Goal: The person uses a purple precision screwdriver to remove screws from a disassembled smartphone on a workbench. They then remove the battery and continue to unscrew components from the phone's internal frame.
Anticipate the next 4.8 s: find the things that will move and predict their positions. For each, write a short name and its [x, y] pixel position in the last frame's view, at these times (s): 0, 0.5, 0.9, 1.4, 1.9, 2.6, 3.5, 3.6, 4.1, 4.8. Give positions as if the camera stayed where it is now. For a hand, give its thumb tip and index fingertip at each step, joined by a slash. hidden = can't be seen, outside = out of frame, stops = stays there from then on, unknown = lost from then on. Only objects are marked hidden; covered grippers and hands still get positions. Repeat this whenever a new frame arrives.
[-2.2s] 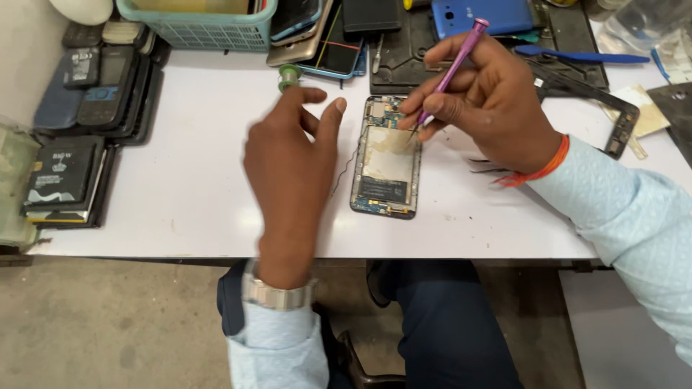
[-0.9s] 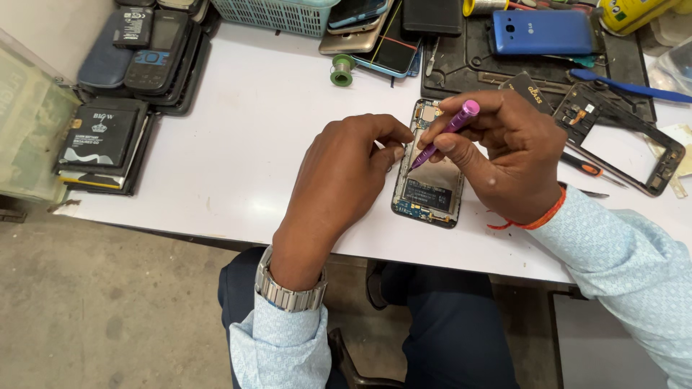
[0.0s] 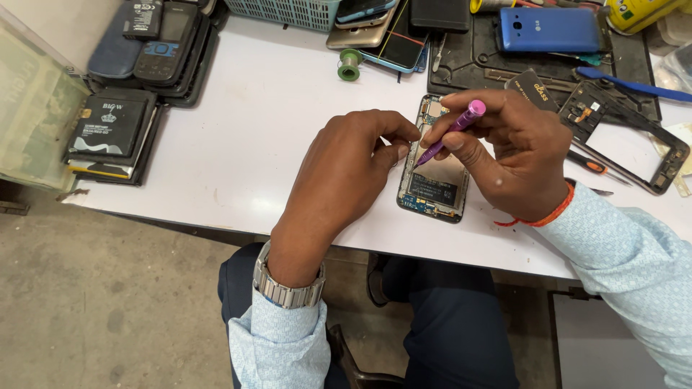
purple precision screwdriver: [450, 133] [441, 129] [442, 126] [445, 130] [453, 136] [450, 144] [442, 139] [439, 134] [453, 130] [467, 114]
left hand: [405, 147]/[414, 134] [424, 160]/[430, 154] [432, 165]/[425, 152] [433, 158]/[434, 148] [442, 169]/[430, 145] [445, 172]/[417, 157] [437, 172]/[417, 157] [438, 165]/[425, 149] [400, 147]/[396, 126] [405, 129]/[408, 121]
right hand: [448, 137]/[449, 100] [432, 143]/[425, 112] [432, 149]/[442, 120] [433, 140]/[452, 56] [441, 145]/[442, 103] [436, 152]/[453, 106] [436, 141]/[447, 104] [443, 145]/[452, 101] [468, 125]/[477, 104] [487, 94]/[493, 70]

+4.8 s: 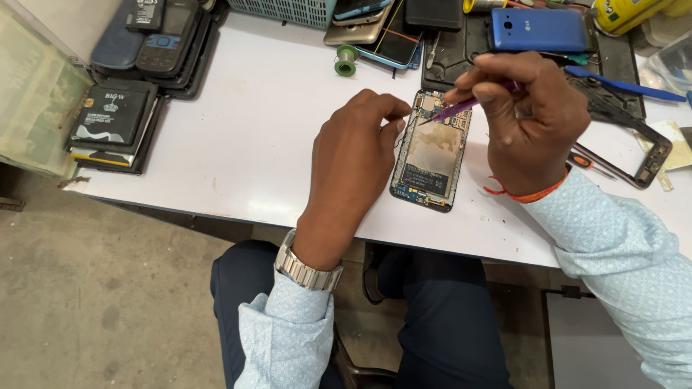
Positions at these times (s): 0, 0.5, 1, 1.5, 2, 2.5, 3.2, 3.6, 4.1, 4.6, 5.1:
purple precision screwdriver: [460, 107] [454, 107] [448, 104] [458, 95] [455, 81] [422, 74] [426, 82] [425, 84] [427, 84] [415, 84] [426, 77]
left hand: [400, 123]/[403, 115] [406, 115]/[405, 110] [405, 117]/[407, 105] [427, 118]/[431, 106] [424, 110]/[418, 100] [416, 107]/[414, 98] [422, 108]/[423, 108] [423, 111]/[414, 106] [426, 109]/[417, 100] [423, 108]/[408, 108] [424, 107]/[413, 101]
right hand: [478, 87]/[484, 65] [469, 87]/[468, 72] [460, 81]/[442, 50] [423, 99]/[435, 45] [433, 75]/[449, 50] [417, 59]/[403, 33] [422, 70]/[409, 48] [413, 73]/[409, 44] [414, 75]/[414, 45] [412, 76]/[431, 57] [424, 72]/[426, 41]

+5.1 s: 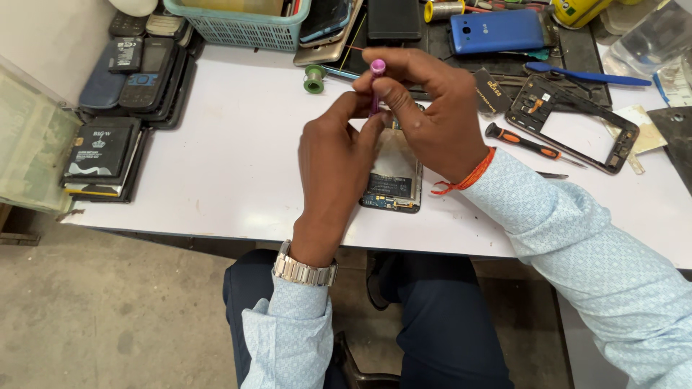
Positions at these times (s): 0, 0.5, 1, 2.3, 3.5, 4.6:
purple precision screwdriver: [376, 92] [381, 92] [379, 86] [407, 75] [387, 143] [451, 67]
left hand: [385, 117]/[375, 113] [387, 117]/[379, 110] [385, 119]/[379, 110] [372, 122]/[360, 126] [312, 129]/[308, 145] [435, 69]/[422, 60]
right hand: [372, 88]/[372, 59] [378, 89]/[370, 49] [378, 90]/[369, 69] [397, 66]/[389, 65] [377, 159]/[382, 142] [421, 77]/[435, 65]

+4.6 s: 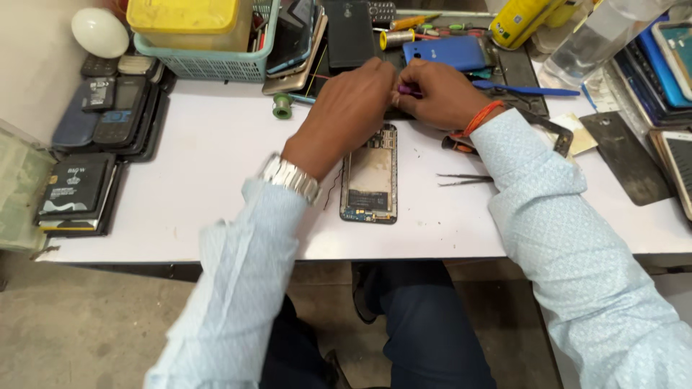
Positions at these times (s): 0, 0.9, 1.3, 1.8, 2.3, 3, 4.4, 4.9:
purple precision screwdriver: [408, 90] [413, 83] [432, 53] [419, 139] [415, 164] [418, 165] [413, 157] [425, 131]
left hand: [393, 92]/[380, 85] [394, 95]/[387, 93] [375, 46]/[372, 44] [362, 40]/[353, 49] [375, 48]/[377, 47] [377, 59]/[367, 75] [373, 70]/[358, 95] [375, 65]/[358, 93]
right hand: [382, 99]/[393, 89] [399, 90]/[407, 82] [415, 42]/[417, 51] [387, 117]/[384, 109] [383, 151]/[377, 140] [385, 151]/[377, 142] [380, 148]/[375, 139] [399, 111]/[397, 109]

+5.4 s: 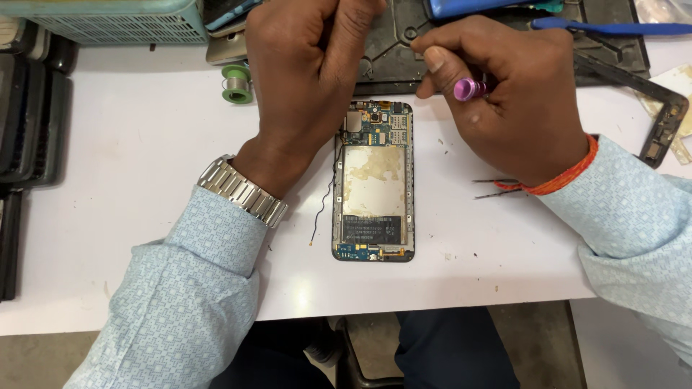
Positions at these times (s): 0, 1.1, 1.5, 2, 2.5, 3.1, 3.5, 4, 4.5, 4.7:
purple precision screwdriver: [470, 89] [441, 186] [440, 196] [456, 205] [488, 164] [514, 146] [512, 190] [472, 249] [488, 150] [488, 153]
silver and black phone battery: [373, 194] [380, 191] [384, 189] [388, 182] [394, 149] [408, 123] [394, 163] [381, 179] [379, 185] [379, 185]
left hand: outside/[370, 14] outside/[384, 46] outside/[389, 46] outside/[387, 50] outside/[398, 40] outside/[399, 42] [426, 12]/[389, 36] [364, 114]/[357, 96] [351, 133]/[342, 107] [350, 134]/[341, 112]
right hand: [430, 52]/[425, 51] [401, 247]/[394, 141] [406, 239]/[404, 141] [417, 224]/[402, 148] [428, 178]/[430, 128] [435, 134]/[452, 101] [429, 181]/[430, 150] [413, 214]/[401, 193] [415, 239]/[383, 216] [412, 242]/[378, 219]

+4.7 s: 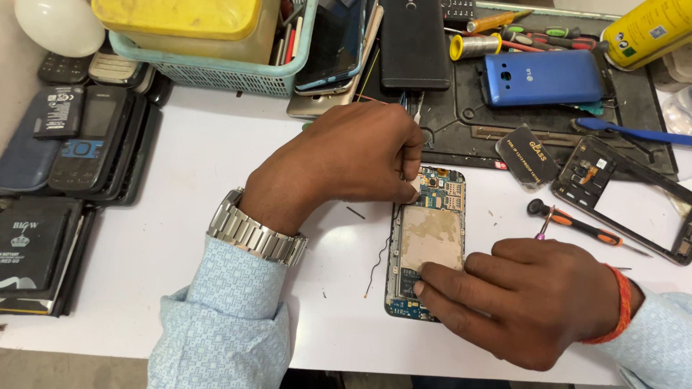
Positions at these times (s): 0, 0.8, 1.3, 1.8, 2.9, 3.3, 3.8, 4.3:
purple precision screwdriver: [540, 238] [541, 278] [553, 251] [556, 199] [581, 157] [589, 164] [542, 326] [530, 237]
silver and black phone battery: [431, 252] [447, 212] [459, 193] [462, 172] [473, 154] [473, 156] [442, 237] [432, 252]
left hand: [403, 198]/[397, 177] [399, 186]/[396, 183] [402, 184]/[394, 182] [399, 183]/[394, 181] [404, 186]/[395, 180] [402, 185]/[399, 178] [403, 184]/[400, 185] [400, 189]/[397, 187]
right hand: [457, 310]/[427, 284] [487, 216]/[485, 199] [492, 186]/[491, 169] [484, 153]/[482, 139] [511, 129]/[497, 129] [515, 139]/[510, 139] [482, 275]/[468, 254] [451, 310]/[419, 281]

